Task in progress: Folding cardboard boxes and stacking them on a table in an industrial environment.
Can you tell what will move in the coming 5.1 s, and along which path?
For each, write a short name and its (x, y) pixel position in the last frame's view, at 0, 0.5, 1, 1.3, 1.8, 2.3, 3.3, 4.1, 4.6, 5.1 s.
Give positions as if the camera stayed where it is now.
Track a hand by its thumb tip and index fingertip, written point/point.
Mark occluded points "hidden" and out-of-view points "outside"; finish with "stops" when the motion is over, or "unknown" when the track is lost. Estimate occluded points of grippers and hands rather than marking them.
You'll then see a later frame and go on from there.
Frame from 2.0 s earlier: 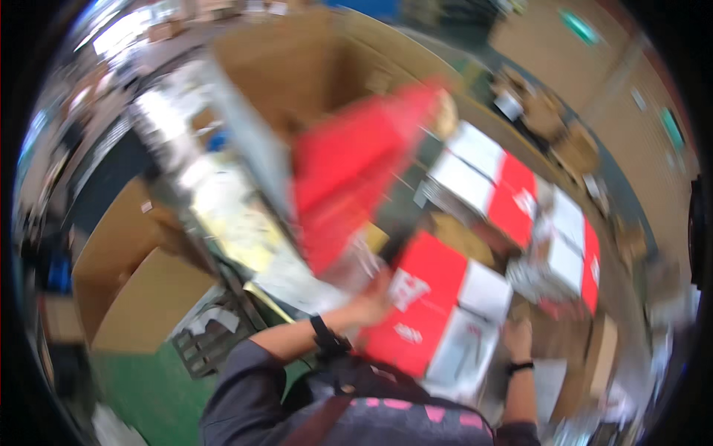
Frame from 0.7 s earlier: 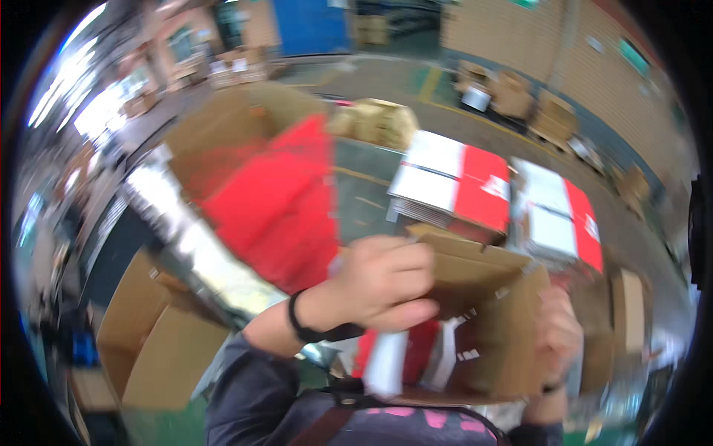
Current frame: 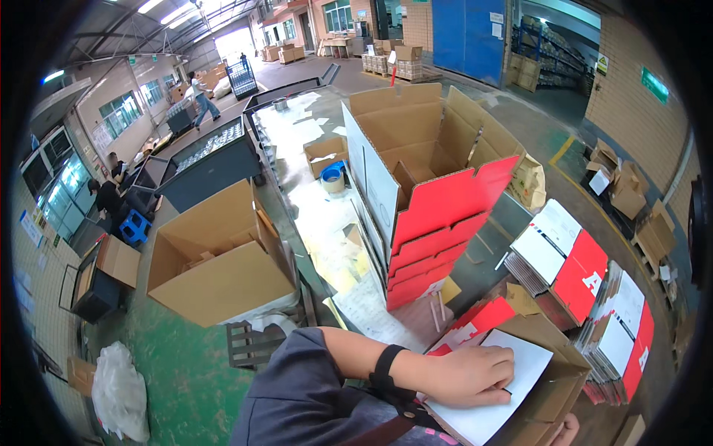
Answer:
red and white cardboard box: (507, 385) (507, 386) (516, 390) (513, 387) (489, 392) (487, 403) (495, 392) (485, 390) (479, 400) (491, 392)
left hand: (503, 401)/(498, 383) (505, 424)/(512, 404) (471, 433)/(489, 412) (488, 434)/(514, 407) (458, 437)/(489, 438) (462, 441)/outside (475, 384)/(469, 374) (479, 375)/(487, 343) (439, 377)/(453, 358) (455, 351)/(459, 351)
right hand: (564, 420)/(570, 408) (536, 440)/(539, 429) outside/(529, 431) (481, 437)/(514, 411) (535, 369)/(549, 334) (498, 403)/(510, 369) (517, 424)/(521, 428) (512, 412)/(511, 409) (502, 433)/(525, 415) (512, 431)/(526, 410)

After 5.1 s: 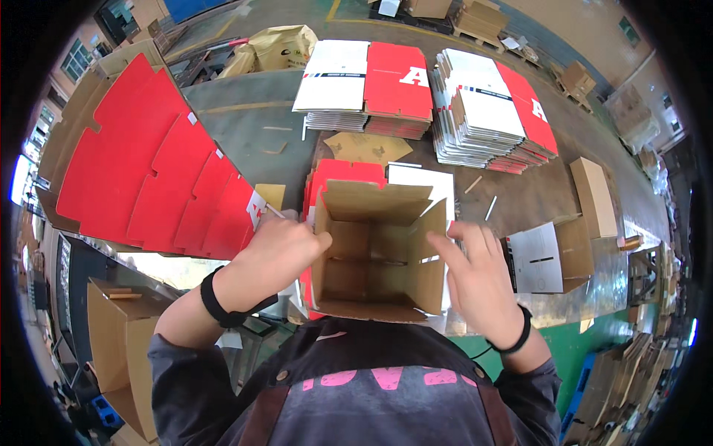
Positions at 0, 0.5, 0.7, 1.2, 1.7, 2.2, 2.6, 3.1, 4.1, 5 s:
red and white cardboard box: (377, 254) (384, 216) (425, 54) (65, 82) (64, 125) stops
red and white cardboard box: (379, 176) (379, 176) (379, 176) (379, 176) (379, 176) (385, 229) (386, 233) (407, 237) (409, 273) (389, 263)
left hand: (303, 248)/(307, 245) (272, 248)/(279, 199) (243, 278)/(249, 251) (51, 202)/(57, 200) (303, 253)/(294, 226) (314, 234)/(309, 213) (289, 207)/(352, 183) (303, 255)/(308, 248) (380, 302)/(364, 275) (377, 312)/(408, 275)
right hand: (441, 274)/(432, 244) (429, 290)/(431, 282) (572, 200)/(585, 151) unknown

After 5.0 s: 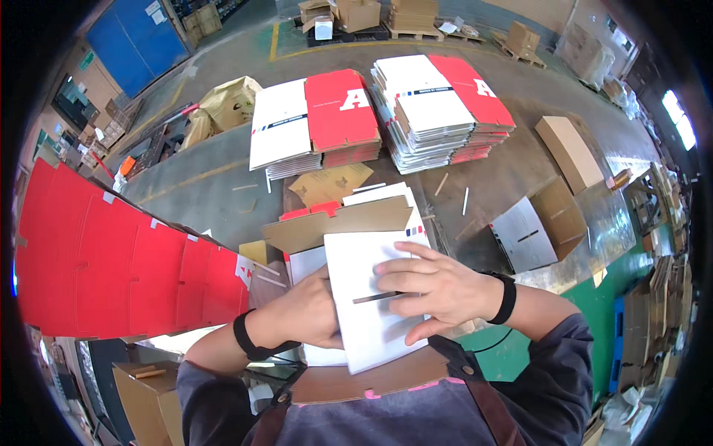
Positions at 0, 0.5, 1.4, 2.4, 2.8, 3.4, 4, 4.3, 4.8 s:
red and white cardboard box: (362, 295) (359, 296) (364, 302) (366, 292) (358, 277) (361, 299) (362, 229) hidden hidden
left hand: (363, 343)/(380, 302) (370, 334)/(356, 313) (381, 352)/(403, 338) (331, 306)/(316, 287) (320, 338)/(298, 269) (302, 331)/(309, 308) (286, 328)/(286, 298) (241, 354)/(229, 322) unknown
right hand: (412, 349)/(389, 305) (401, 355)/(386, 308) (369, 291)/(340, 248) (417, 283)/(428, 278) (445, 283)/(432, 260) (436, 296)/(418, 273) (455, 288)/(451, 249) unknown

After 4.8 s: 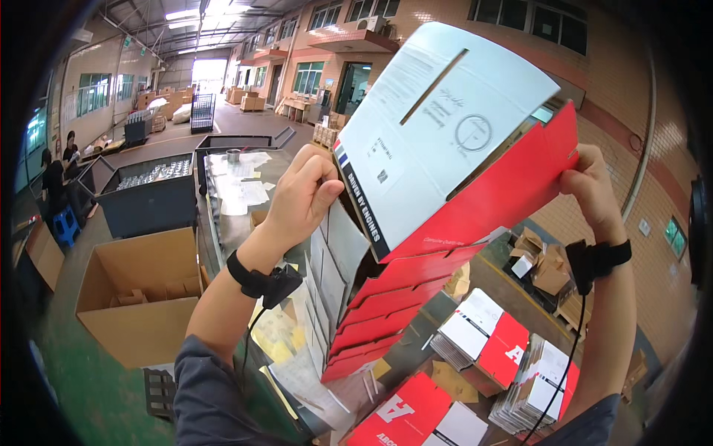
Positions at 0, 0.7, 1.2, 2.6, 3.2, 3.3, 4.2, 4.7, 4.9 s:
red and white cardboard box: (446, 151) (411, 227) stops
red and white cardboard box: (421, 421) (420, 445) (443, 435) outside outside outside outside outside outside
left hand: (346, 185)/(330, 182) (399, 418)/(395, 399) (385, 389)/(395, 394) (368, 407)/(382, 401) outside outside outside outside outside
right hand: (562, 180)/(543, 167) outside outside outside outside outside outside/(466, 439) outside/(466, 418) outside/(444, 425)

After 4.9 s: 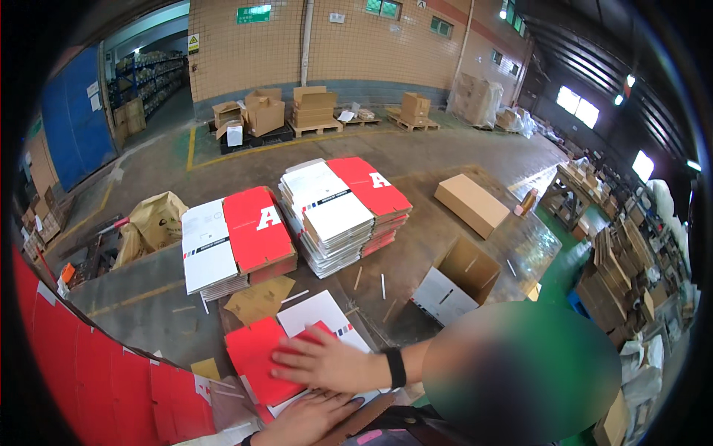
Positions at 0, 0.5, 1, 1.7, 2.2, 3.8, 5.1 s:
red and white cardboard box: (312, 385) (325, 388) (325, 396) (330, 372) (306, 361) hidden hidden
red and white cardboard box: (292, 326) (292, 326) (292, 326) (292, 326) (292, 326) (292, 326) (308, 371)
left hand: (343, 420)/(363, 398) outside/(313, 431) (298, 431)/(288, 408) (276, 422)/(258, 394) (248, 402)/(249, 388) unknown
right hand: (318, 389)/(283, 367) (396, 423)/(354, 396) (364, 395)/(353, 380) (373, 386)/(364, 363) (358, 343)/(338, 341) unknown

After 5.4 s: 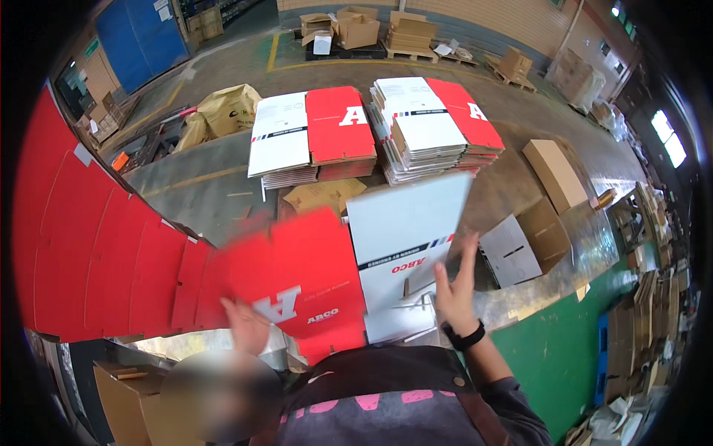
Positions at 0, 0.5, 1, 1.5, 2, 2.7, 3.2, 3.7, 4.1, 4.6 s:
red and white cardboard box: (354, 273) (335, 277) (350, 303) (326, 308) (355, 311) (350, 308) (350, 308) (358, 316) (349, 313) (352, 310)
left hand: (229, 290)/(257, 273) (270, 345)/(298, 328) (361, 309)/(338, 292) (258, 303)/(251, 291) (260, 312)/(254, 305) (346, 356)/(340, 331) (368, 353)/(371, 304) (367, 363)/(383, 343) (341, 406)/(353, 377) (321, 341)/(303, 316)
right hand: (431, 269)/(460, 240) (374, 271)/(378, 235) (373, 350)/(398, 326) (409, 273)/(409, 268) (397, 315)/(419, 301) (404, 352)/(390, 316) (380, 330)/(364, 287) (349, 317)/(319, 265) (413, 370)/(370, 333) (398, 328)/(401, 310)

